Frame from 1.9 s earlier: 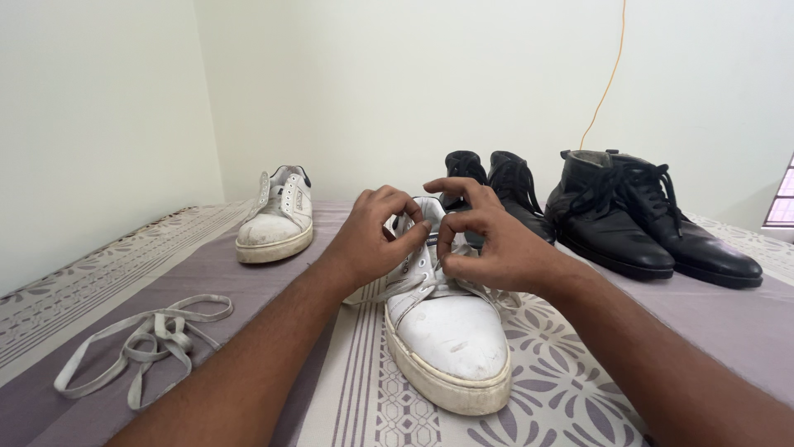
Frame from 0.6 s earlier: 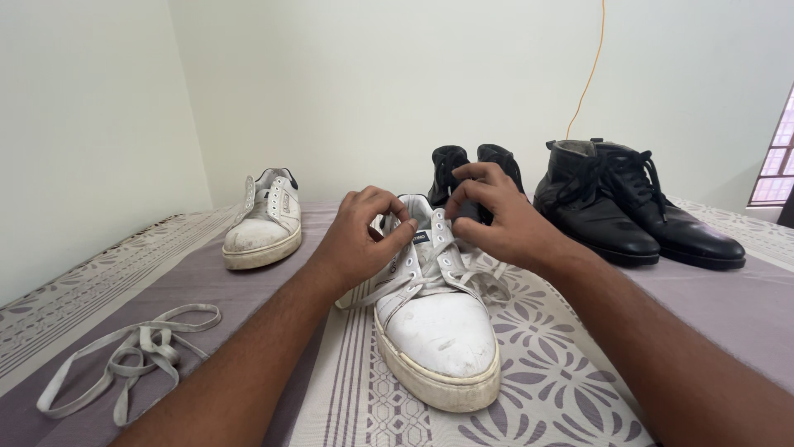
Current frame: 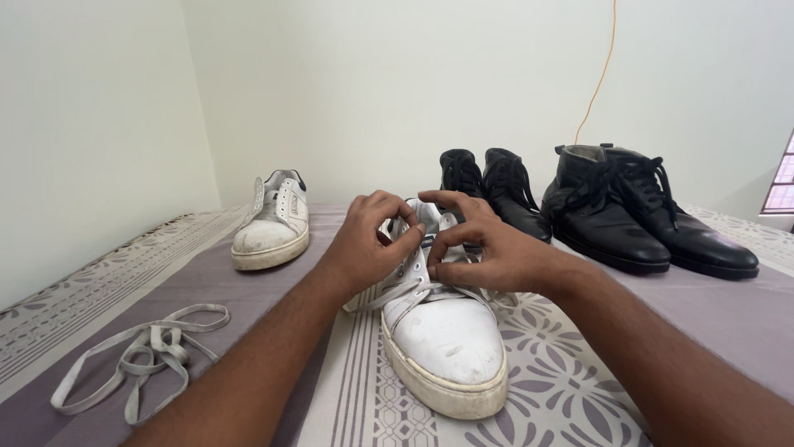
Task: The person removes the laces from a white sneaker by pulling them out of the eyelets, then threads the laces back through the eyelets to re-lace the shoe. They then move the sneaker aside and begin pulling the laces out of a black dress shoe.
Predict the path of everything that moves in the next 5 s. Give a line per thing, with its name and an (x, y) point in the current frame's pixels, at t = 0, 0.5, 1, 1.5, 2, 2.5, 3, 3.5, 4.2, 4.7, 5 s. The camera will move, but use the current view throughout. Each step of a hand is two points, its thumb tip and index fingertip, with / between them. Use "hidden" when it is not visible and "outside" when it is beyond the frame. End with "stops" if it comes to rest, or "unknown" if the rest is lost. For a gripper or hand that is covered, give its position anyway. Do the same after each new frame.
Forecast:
white shoelace: (428, 286) (433, 285) (438, 272) (448, 266) (452, 269) (448, 277) (434, 284) (440, 272) (475, 268) (479, 280) (479, 280)
left hand: (419, 233)/(412, 226) (420, 232)/(414, 227) (422, 234)/(415, 227) (421, 235)/(415, 228) (423, 235)/(417, 227) (422, 234)/(417, 227) (420, 232)/(414, 224) (418, 231)/(414, 223) (416, 230)/(415, 224) (423, 233)/(416, 221) (427, 247)/(425, 237)
right hand: (437, 281)/(436, 277) (437, 272)/(445, 273) (453, 256)/(463, 255) (479, 239)/(488, 244) (482, 255)/(502, 262) (471, 230)/(471, 229) (443, 279)/(441, 274) (456, 257)/(462, 256) (492, 246)/(503, 252) (475, 211)/(475, 205) (447, 235)/(452, 217)

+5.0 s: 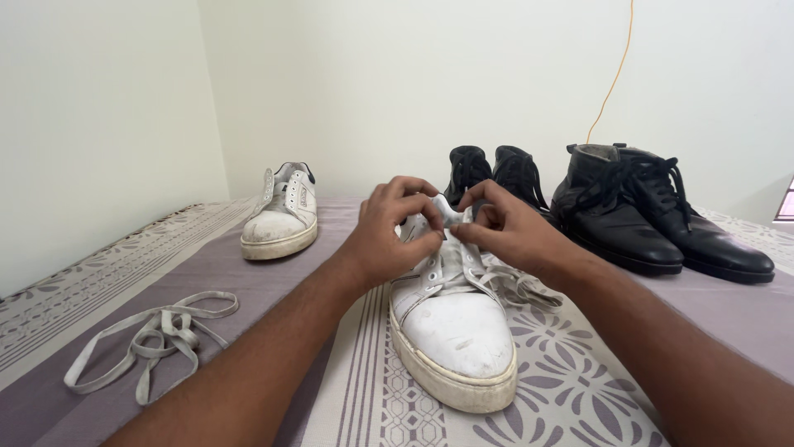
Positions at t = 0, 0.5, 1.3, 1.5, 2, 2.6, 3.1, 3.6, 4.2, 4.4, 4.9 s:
white shoelace: (486, 278) (471, 278) (455, 270) (453, 271) (457, 272) (469, 279) (464, 273) (455, 265) (449, 263) (450, 264) (474, 279)
left hand: (435, 243)/(433, 233) (456, 275)/(460, 270) (410, 256)/(416, 256) (397, 266)/(403, 269) (417, 242)/(427, 219) (453, 279)/(451, 272) (439, 265)/(439, 263) (419, 248)/(414, 249) (392, 256)/(381, 256) (401, 240)/(395, 236) (462, 277)/(449, 263)
right hand: (456, 231)/(461, 214) (463, 226)/(464, 214) (463, 225)/(465, 215) (465, 225)/(465, 215) (462, 227)/(465, 214) (477, 201)/(461, 213) (478, 198)/(462, 215) (482, 184)/(461, 216) (481, 183)/(462, 217) (480, 183)/(462, 217) (499, 171)/(464, 214)

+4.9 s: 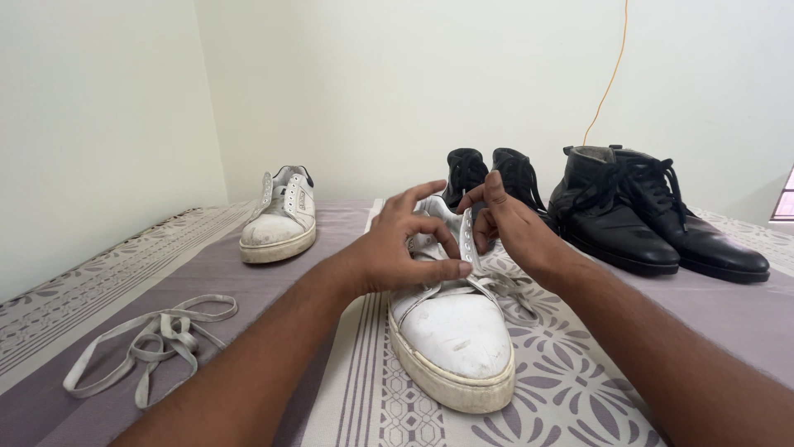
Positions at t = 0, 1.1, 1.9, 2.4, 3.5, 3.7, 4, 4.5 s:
white shoelace: (473, 281) (446, 263) (449, 265) (469, 279) (444, 261) (443, 260) (439, 256) (445, 262)
left hand: (461, 279)/(447, 264) (419, 232)/(401, 243) (425, 237)/(412, 222) (459, 279)/(444, 268) (411, 236)/(395, 244) (404, 237)/(388, 245) (391, 234)/(372, 243) (425, 233)/(411, 223)

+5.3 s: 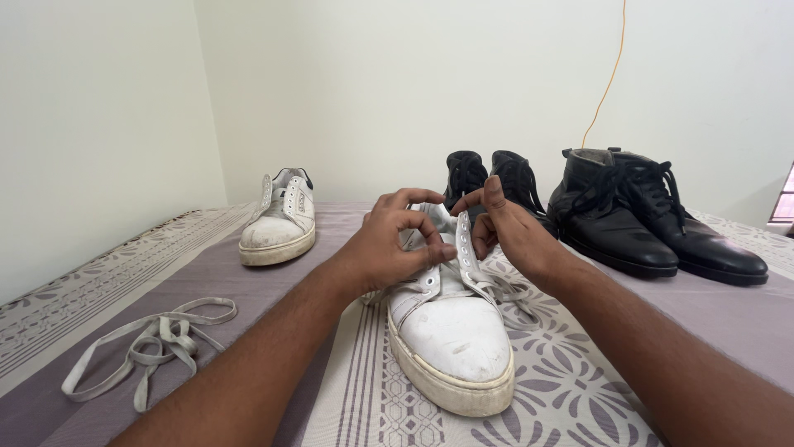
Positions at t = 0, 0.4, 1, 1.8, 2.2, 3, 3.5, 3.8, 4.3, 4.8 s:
white sneaker: (448, 309) (447, 310) (447, 310) (448, 309) (449, 309) (437, 279) stops
white shoelace: (457, 271) (444, 263) (390, 239) (396, 280) (396, 280) (396, 280) (396, 280) (396, 280) (422, 269) (440, 258)
left hand: (454, 260)/(433, 254) (431, 244)/(411, 245) (383, 214)/(365, 224) (415, 205)/(373, 187) (419, 219)/(386, 273) (413, 216)/(391, 224) (408, 214)/(427, 230) (404, 205)/(419, 226) stops
right hand: (495, 178)/(458, 219) (494, 178)/(457, 219) (488, 182)/(458, 221) (475, 194)/(456, 217) (453, 225)/(480, 287) (466, 211)/(465, 232) (445, 245)/(453, 212) (445, 252)/(431, 255) (430, 274)/(429, 272) (460, 235)/(461, 248)

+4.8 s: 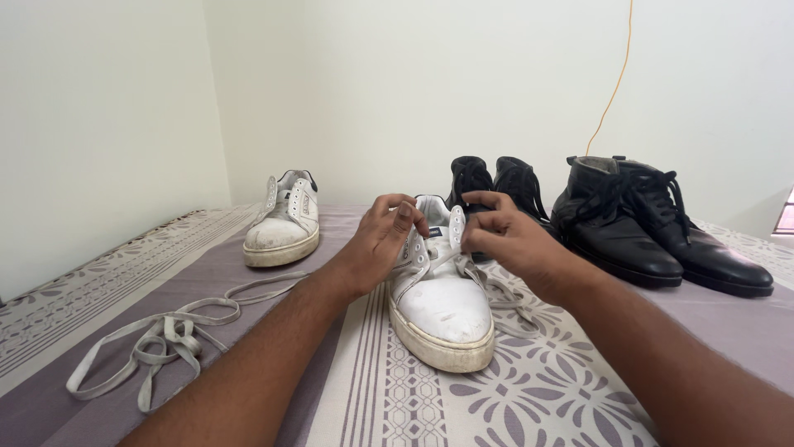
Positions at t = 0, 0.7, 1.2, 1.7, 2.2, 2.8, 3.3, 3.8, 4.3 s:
white shoelace: (444, 263) (444, 265) (425, 272) (436, 263) (452, 260) (428, 271) (433, 265) (450, 255) (459, 260)
left hand: (404, 206)/(425, 236) (400, 204)/(425, 235) (398, 200)/(421, 224) (394, 195)/(424, 221) (392, 197)/(423, 229) (396, 198)/(419, 215) (391, 195)/(424, 228) stops
right hand: (464, 240)/(465, 253) (453, 249)/(449, 241) (433, 276)/(434, 273) (454, 255)/(458, 261) (483, 240)/(503, 265) (438, 277)/(432, 271) (450, 261)/(458, 263) (481, 231)/(490, 244) (489, 234)/(491, 245)

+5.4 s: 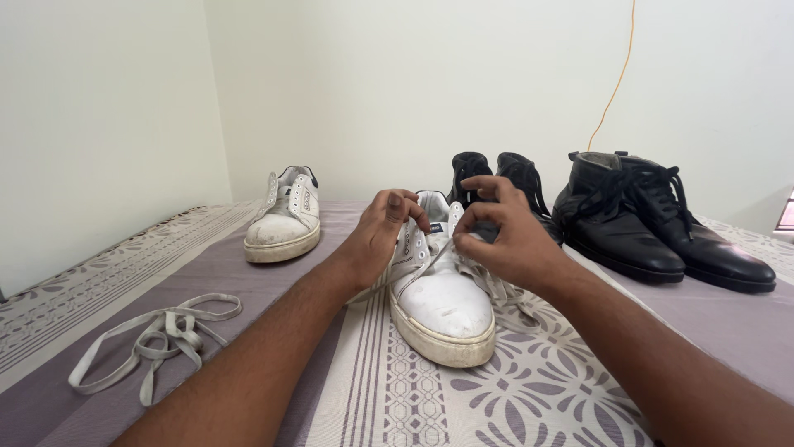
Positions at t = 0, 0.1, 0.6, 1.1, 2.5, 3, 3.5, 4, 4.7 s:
white shoelace: (439, 255) (441, 254) (453, 244) (457, 248) (446, 249) (450, 258) (450, 258) (435, 262) (452, 252)
right hand: (458, 246)/(464, 246) (461, 243)/(467, 241) (483, 226)/(490, 226) (494, 229)/(503, 229) (471, 232)/(477, 232) (480, 235)/(493, 239) (458, 251)/(452, 245) (447, 270)/(449, 267) (472, 243)/(482, 243)

